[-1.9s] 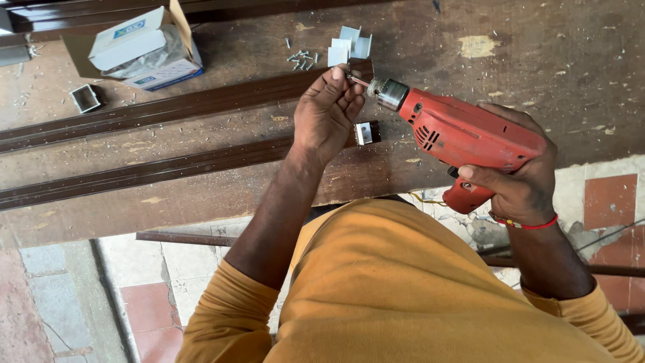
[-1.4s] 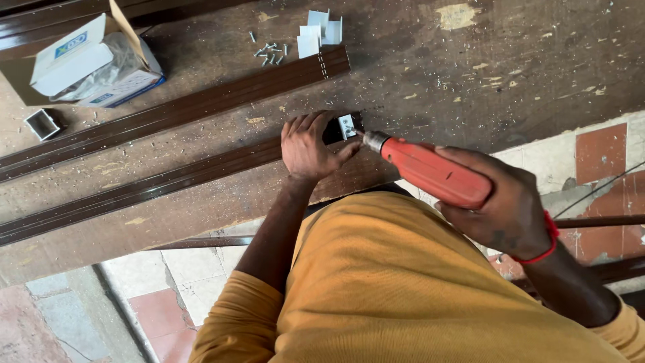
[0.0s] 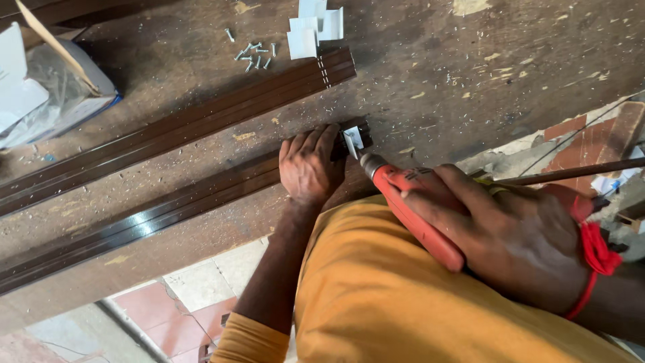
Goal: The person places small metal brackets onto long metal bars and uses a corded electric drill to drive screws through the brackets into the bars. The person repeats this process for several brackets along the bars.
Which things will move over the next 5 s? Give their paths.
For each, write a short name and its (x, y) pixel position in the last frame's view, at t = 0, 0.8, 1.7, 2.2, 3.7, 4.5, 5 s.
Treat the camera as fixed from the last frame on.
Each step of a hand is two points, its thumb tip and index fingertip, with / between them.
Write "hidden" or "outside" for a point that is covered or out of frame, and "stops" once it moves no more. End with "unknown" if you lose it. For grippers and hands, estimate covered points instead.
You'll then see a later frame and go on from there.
red corded electric drill: (418, 210) (428, 199) (412, 195) (490, 184) (484, 170) (477, 150) (478, 155)
small silver angle bracket: (301, 43) (301, 43) (301, 43) (301, 43) (316, 43) (361, 103) (375, 123)
left hand: (339, 149)/(330, 124) (336, 147)/(335, 123) (341, 152)/(338, 127) (349, 171)/(340, 142) (307, 43)/(292, 14) (332, 70)/(320, 66) (306, 54)/(297, 54)
right hand: (447, 233)/(411, 193) (468, 215)/(405, 193) (429, 214)/(402, 168) (496, 226)/(495, 154) (490, 197)/(485, 146) (482, 180)/(476, 130) (496, 188)/(485, 134)

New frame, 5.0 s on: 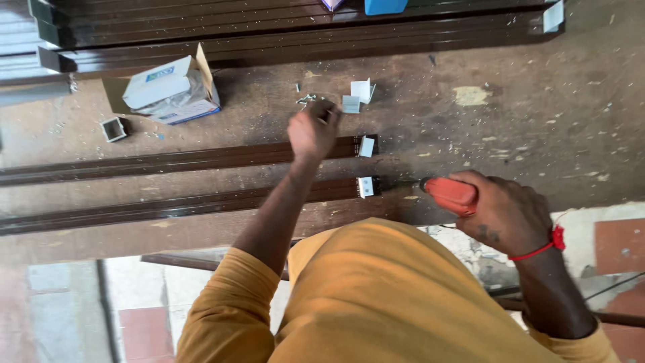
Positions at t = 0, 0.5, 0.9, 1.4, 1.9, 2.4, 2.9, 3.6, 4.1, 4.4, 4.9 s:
red corded electric drill: (450, 194) (446, 196) (443, 202) (460, 203) (457, 205) (489, 201) (489, 201) (480, 194) (478, 194) (478, 193) (472, 191)
small silver screw: hidden hidden hidden hidden (347, 133) (369, 108) (377, 123) (366, 121) stops
left hand: (338, 109)/(333, 110) (300, 84)/(300, 79) (303, 87)/(303, 79) (330, 122)/(336, 125) (335, 129)/(346, 135) (357, 158)/(352, 114) (367, 161)/(364, 132) (364, 157)/(366, 135) stops
right hand: (464, 223)/(457, 178) (461, 223)/(448, 182) (452, 227)/(446, 185) (457, 239)/(486, 187) (454, 245)/(481, 191) (482, 238)/(518, 188) (482, 241)/(514, 191) (470, 231)/(502, 181) (468, 231)/(502, 181) (466, 229)/(500, 180) (462, 226)/(494, 171)

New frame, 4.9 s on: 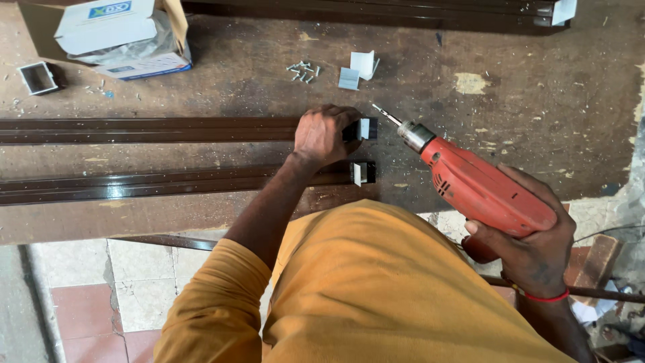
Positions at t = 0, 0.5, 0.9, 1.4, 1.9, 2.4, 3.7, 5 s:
red corded electric drill: (484, 190) (445, 183) (427, 175) (411, 150) (403, 145) (397, 153) (394, 136) (446, 205)
small silver screw: (376, 107) (371, 131) (365, 130) (363, 124) (362, 123) (360, 123) hidden (361, 127)
left hand: (357, 139)/(356, 116) (352, 145)/(358, 119) (353, 143)/(358, 118) (351, 143)/(357, 118) (350, 142)/(356, 118) (352, 142)/(356, 116) (352, 142)/(355, 115) (317, 65)/(312, 62)
right hand: (470, 225)/(507, 171) (440, 219)/(459, 164) (428, 208)/(440, 153) (434, 179)/(418, 127) (432, 178)/(400, 116) (421, 189)/(395, 133) (433, 168)/(389, 109) (448, 229)/(453, 189)

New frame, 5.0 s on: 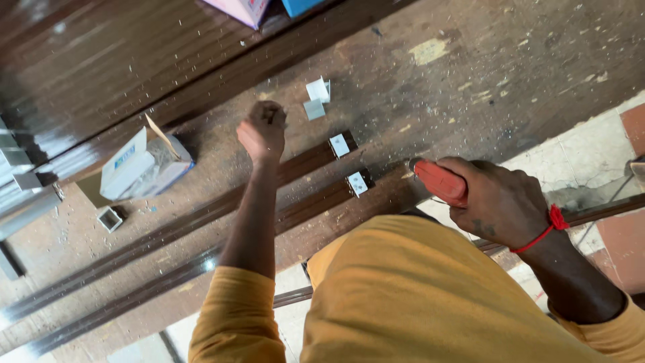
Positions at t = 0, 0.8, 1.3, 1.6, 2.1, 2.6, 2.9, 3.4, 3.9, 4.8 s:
red corded electric drill: (440, 182) (428, 215) (430, 226) (429, 204) (382, 194) (373, 187) (380, 184) (404, 204) (370, 223) (354, 224)
small silver screw: hidden (317, 165) (317, 179) (334, 152) (321, 156) (316, 155) (315, 158) (327, 148) (277, 165) (280, 164)
left hand: (283, 109)/(279, 109) (305, 164)/(317, 163) (307, 180)/(319, 177) (332, 168)/(315, 142) (346, 161)/(330, 138) (343, 165)/(331, 135) (340, 164)/(326, 130) (303, 145)/(315, 147) (274, 163)/(273, 163) (275, 161)/(277, 165)
right hand: (453, 204)/(440, 162) (439, 253)/(441, 196) (437, 264)/(441, 207) (431, 237)/(439, 183) (398, 220)/(383, 172) (396, 213)/(373, 165) (397, 210)/(380, 162) (410, 246)/(415, 181) (374, 255)/(381, 208) (359, 249)/(364, 212)

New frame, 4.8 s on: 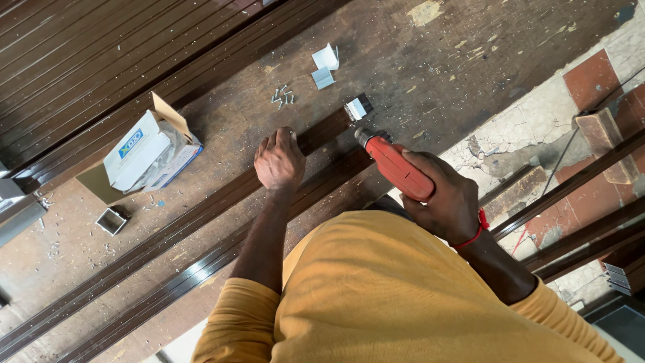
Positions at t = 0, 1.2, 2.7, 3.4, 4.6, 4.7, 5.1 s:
red corded electric drill: (399, 167) (407, 179) (429, 144) (402, 123) (417, 115) (440, 107) (494, 144)
small silver screw: (293, 135) (319, 140) (364, 106) (349, 88) hidden hidden hidden
left hand: (289, 132)/(290, 137) (316, 142)/(317, 131) (357, 127)/(344, 102) (358, 126)/(347, 100) (343, 126)/(342, 99) (315, 114)/(312, 113) (283, 78)/(280, 81)
right hand: (404, 192)/(410, 152) (413, 212)/(417, 160) (438, 175)/(439, 124) (420, 147)/(393, 96) (448, 139)/(417, 84) (454, 135)/(447, 73) (492, 179)/(510, 123)

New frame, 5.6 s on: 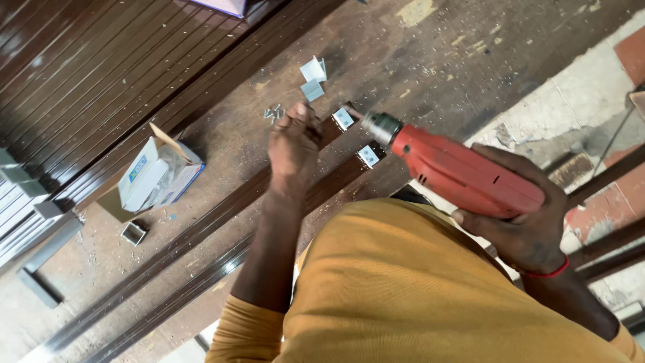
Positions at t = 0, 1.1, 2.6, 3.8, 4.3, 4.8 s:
red corded electric drill: (461, 170) (455, 154) (381, 140) (374, 118) (380, 129) (376, 124)
small silver screw: (306, 105) (326, 103) (327, 103) (328, 105) (335, 114) (334, 113)
left hand: (298, 107)/(304, 107) (328, 120)/(326, 110) (344, 145)/(321, 121) (343, 143)/(325, 122) (341, 149)/(326, 125) (340, 144)/(324, 121)
right hand: (457, 216)/(479, 153) (458, 193)/(475, 132) (394, 169)/(373, 115) (390, 129)/(361, 112) (391, 146)/(368, 129) (391, 139)/(362, 123)

